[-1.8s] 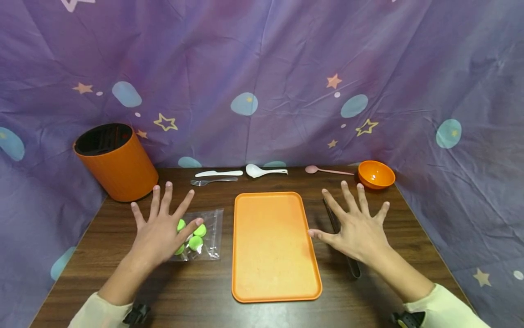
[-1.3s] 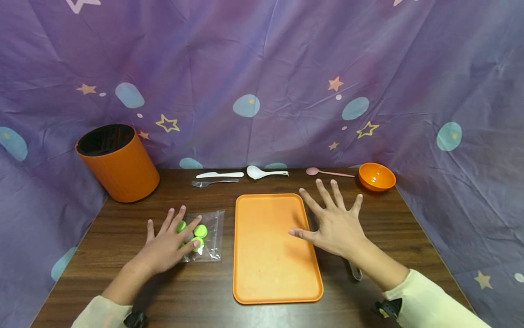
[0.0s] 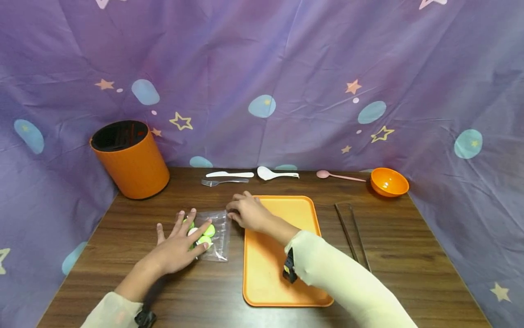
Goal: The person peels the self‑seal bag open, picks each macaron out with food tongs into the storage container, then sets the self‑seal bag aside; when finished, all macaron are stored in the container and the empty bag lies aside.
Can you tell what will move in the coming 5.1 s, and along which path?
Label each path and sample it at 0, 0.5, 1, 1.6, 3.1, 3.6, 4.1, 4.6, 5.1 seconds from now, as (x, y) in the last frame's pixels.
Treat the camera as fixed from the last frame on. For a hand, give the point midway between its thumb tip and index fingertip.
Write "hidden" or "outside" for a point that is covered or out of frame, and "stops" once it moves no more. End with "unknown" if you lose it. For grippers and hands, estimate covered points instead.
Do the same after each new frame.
right hand: (235, 212) (237, 213) (242, 214) (239, 222) (233, 242) (245, 240) (245, 249) (241, 254) (237, 249)

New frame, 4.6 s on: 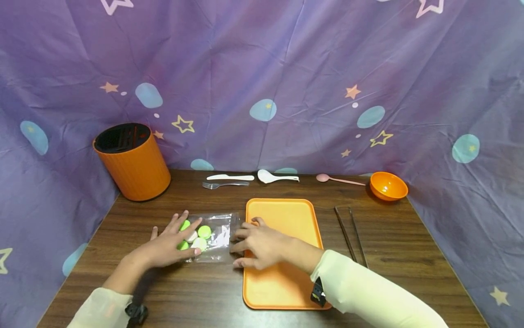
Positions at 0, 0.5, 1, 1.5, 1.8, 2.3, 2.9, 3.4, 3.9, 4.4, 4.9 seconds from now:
metal food tongs: (351, 237) (351, 237) (351, 237) (351, 237) (351, 237) (351, 237) (361, 239) (356, 227) (317, 221) (275, 231) (248, 231)
left hand: (211, 232) (197, 232) (189, 234) stops
right hand: (241, 256) (237, 251) (249, 250) (289, 232) (322, 224) (360, 236) (363, 240) (361, 229) (326, 226) (287, 232) (262, 232)

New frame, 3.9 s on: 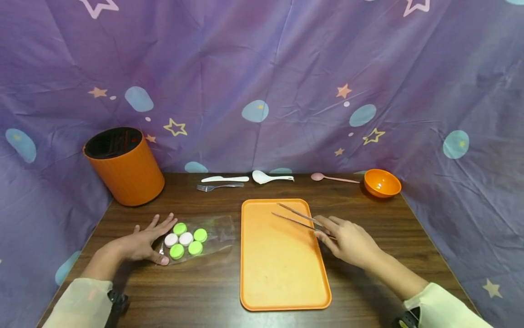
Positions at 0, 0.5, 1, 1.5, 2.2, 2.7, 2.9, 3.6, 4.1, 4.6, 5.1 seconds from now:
metal food tongs: (308, 222) (266, 233) (240, 234) (233, 229) (229, 231) (242, 229) (249, 227) (230, 232) (233, 228) (256, 224) (281, 219)
green macaron: (201, 235) (201, 235) (201, 235) (201, 235) (201, 235) (201, 235) (201, 235) (200, 234) (206, 229) (227, 224) (252, 216)
right hand: (321, 225) (282, 232) (257, 233) (257, 230) (249, 230) (265, 227) (269, 226) (250, 232) (253, 228) (273, 225) (295, 221)

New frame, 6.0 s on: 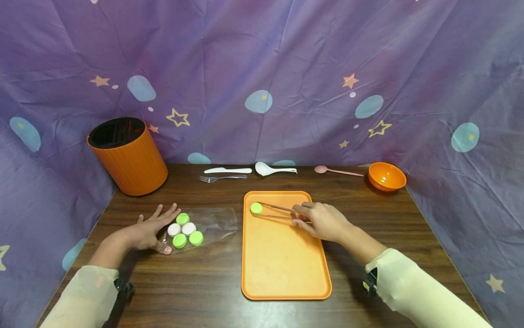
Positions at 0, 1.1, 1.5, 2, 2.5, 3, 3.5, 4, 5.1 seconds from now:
metal food tongs: (284, 213) (257, 219) (244, 223) (230, 230) (223, 234) (230, 229) (242, 223) (257, 218) (301, 212)
green macaron: (196, 238) (196, 238) (196, 238) (196, 238) (193, 239) (198, 233) (212, 223) (226, 218) (270, 207)
right hand: (299, 217) (275, 220) (266, 221) (250, 229) (243, 233) (249, 228) (260, 221) (275, 218) (314, 214)

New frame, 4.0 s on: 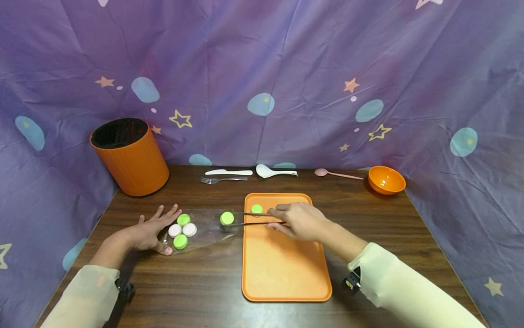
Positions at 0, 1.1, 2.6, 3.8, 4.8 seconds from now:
metal food tongs: (258, 220) (301, 214) (301, 212) (248, 226) (222, 229)
green macaron: (227, 219) (271, 209) stops
right hand: (275, 219) (315, 216) (313, 214) (267, 226) (242, 228)

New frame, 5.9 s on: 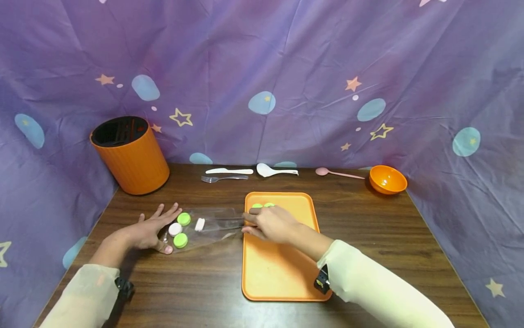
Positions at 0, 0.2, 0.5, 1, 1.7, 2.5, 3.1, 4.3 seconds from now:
metal food tongs: (232, 223) (239, 221) (250, 218) (279, 217) (311, 212) (314, 218) (311, 218) (266, 221)
pale pink macaron: (200, 224) (207, 221) (218, 217) (245, 211) (281, 203) (285, 209) stops
right hand: (252, 224) (259, 221) (270, 220) (296, 219) (327, 217) (330, 223) (327, 222) (285, 222)

